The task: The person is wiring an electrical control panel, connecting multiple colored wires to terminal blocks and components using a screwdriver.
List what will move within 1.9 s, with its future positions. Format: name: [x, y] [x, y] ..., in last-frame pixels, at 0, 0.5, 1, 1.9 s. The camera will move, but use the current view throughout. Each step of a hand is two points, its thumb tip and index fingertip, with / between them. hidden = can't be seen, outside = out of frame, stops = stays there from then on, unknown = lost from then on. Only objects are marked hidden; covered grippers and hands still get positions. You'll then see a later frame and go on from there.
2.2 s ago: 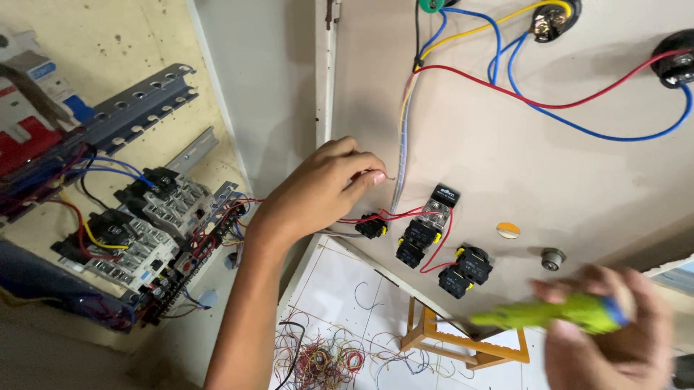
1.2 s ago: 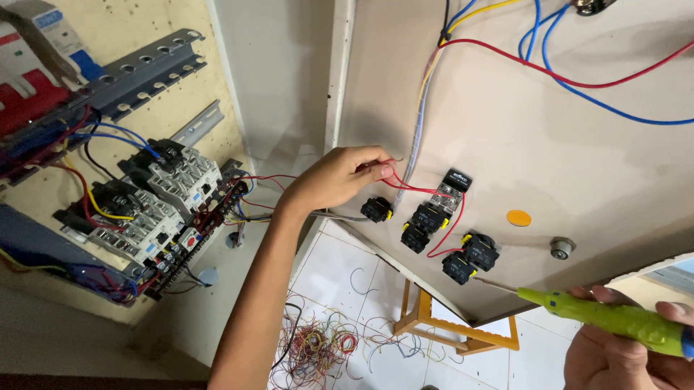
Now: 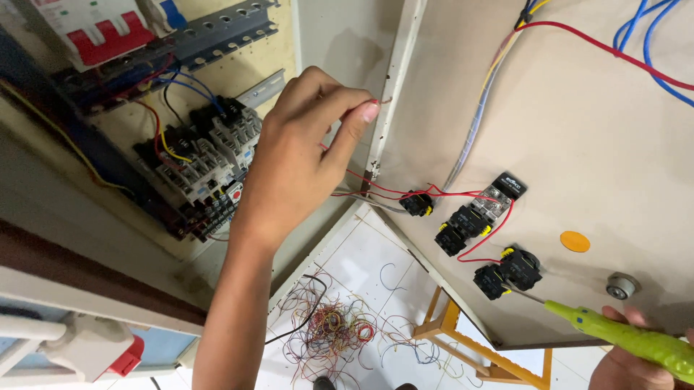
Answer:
green-handled screwdriver: [607, 330] [607, 321] [630, 315] [655, 300]
loose-ended red wire: [329, 148] [348, 165] [442, 134] [491, 173]
left hand: [365, 109]/[370, 105] [366, 100]/[376, 89] [432, 137]/[446, 135] [488, 166]/[483, 180]
right hand: [685, 371]/[688, 331] [654, 341]/[676, 326] outside [692, 357]/outside

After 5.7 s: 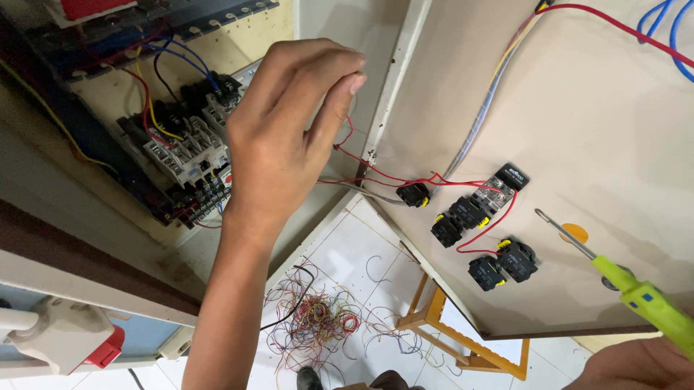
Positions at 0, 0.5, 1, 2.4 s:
loose-ended red wire: [349, 130] [342, 149] [338, 160] hidden
left hand: [348, 72]/[358, 63] [351, 111]/[359, 106] [415, 190]/[421, 170] [413, 166]/[405, 164]

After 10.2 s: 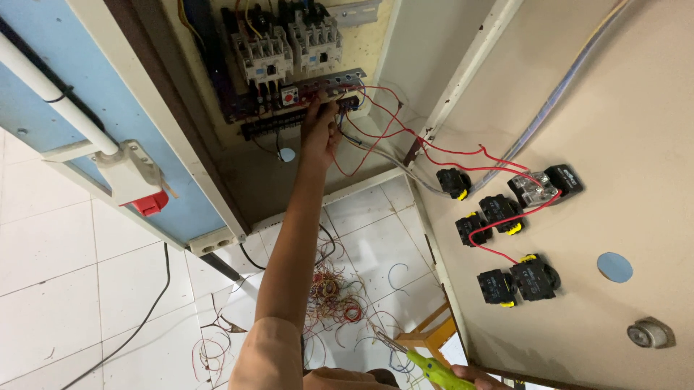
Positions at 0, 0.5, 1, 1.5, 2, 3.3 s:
green-handled screwdriver: hidden hidden [436, 372] [432, 370] [426, 370] [395, 369]
left hand: [333, 104]/[324, 97] [318, 111]/[313, 102] [307, 120]/[298, 105] [302, 118]/[294, 107] [300, 114]/[298, 107] [291, 116]/[289, 112]

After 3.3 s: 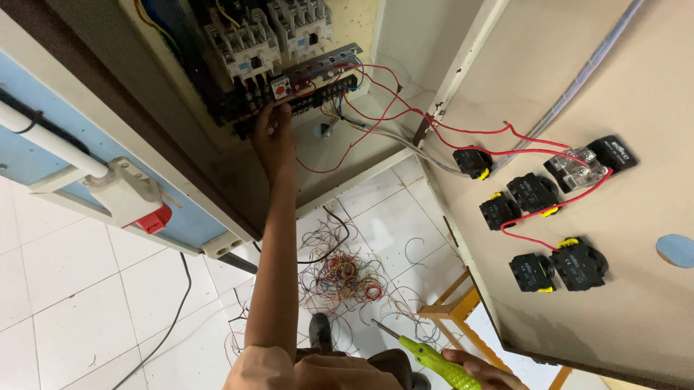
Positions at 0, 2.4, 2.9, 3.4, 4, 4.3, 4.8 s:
left hand: [286, 106]/[283, 102] [282, 113]/[273, 99] [316, 143]/[310, 135] [318, 160]/[310, 165] [327, 181]/[320, 188] [324, 179]/[318, 187] [320, 165]/[315, 175]

